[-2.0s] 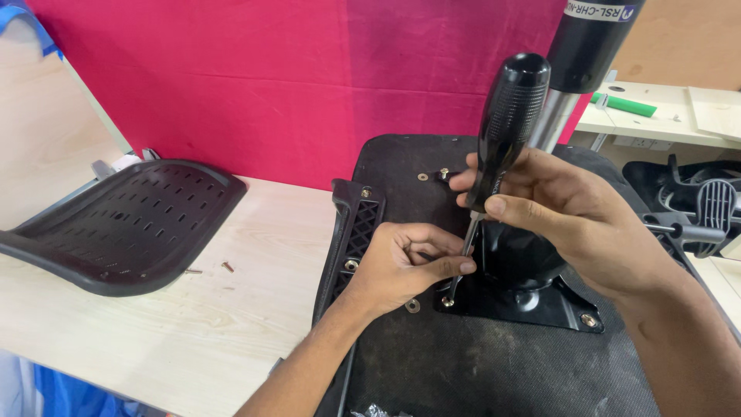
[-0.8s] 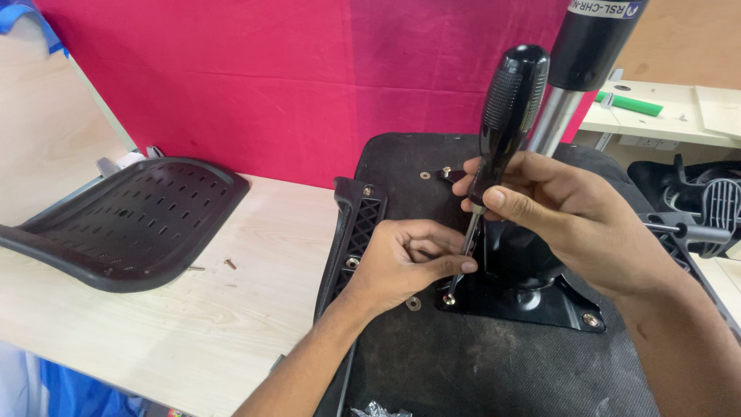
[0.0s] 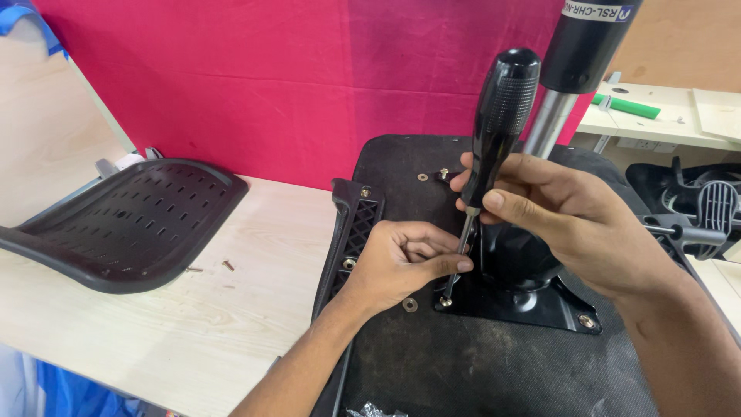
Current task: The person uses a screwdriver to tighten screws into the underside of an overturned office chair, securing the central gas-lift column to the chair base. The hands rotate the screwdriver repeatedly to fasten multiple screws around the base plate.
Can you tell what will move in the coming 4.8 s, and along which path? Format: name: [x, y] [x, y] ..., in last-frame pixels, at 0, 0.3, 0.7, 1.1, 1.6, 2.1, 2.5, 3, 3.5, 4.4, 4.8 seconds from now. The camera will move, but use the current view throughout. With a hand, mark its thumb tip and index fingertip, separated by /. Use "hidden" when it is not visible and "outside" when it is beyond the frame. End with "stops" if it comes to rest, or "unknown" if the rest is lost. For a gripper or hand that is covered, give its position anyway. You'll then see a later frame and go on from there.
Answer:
left hand: [464, 264]/[463, 253] [465, 266]/[469, 254] [469, 271]/[463, 258] [467, 271]/[467, 262] [470, 266]/[473, 255] [470, 269]/[472, 257] [464, 268]/[472, 256] [477, 236]/[482, 216] [474, 186]/[511, 230] [469, 167]/[524, 226] [461, 164]/[487, 236]
right hand: [494, 193]/[469, 172] [491, 205]/[480, 180] [493, 195]/[470, 173] [484, 208]/[483, 202] [493, 191]/[461, 161] [490, 199]/[471, 186] [483, 202]/[476, 182] [496, 186]/[467, 160] [495, 186]/[470, 174] [495, 198]/[477, 180] [483, 204]/[480, 169]

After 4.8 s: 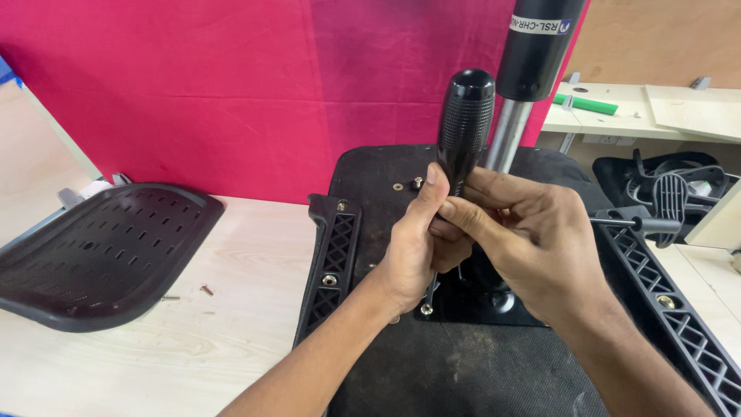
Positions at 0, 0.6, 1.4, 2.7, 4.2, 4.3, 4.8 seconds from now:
black-handled screwdriver: [456, 169] [451, 167] [431, 84] [433, 63] [445, 71] stops
left hand: [427, 170]/[459, 237] [421, 160]/[430, 237] [430, 165]/[435, 164] [436, 132]/[438, 125] [436, 140]/[439, 130] [435, 141]/[439, 131] [436, 142]/[436, 136]
right hand: [451, 207]/[447, 174] [441, 206]/[445, 175] [428, 96]/[431, 79] [431, 76]/[422, 67] [445, 74]/[432, 68] [447, 74]/[433, 69] [439, 83]/[436, 75]

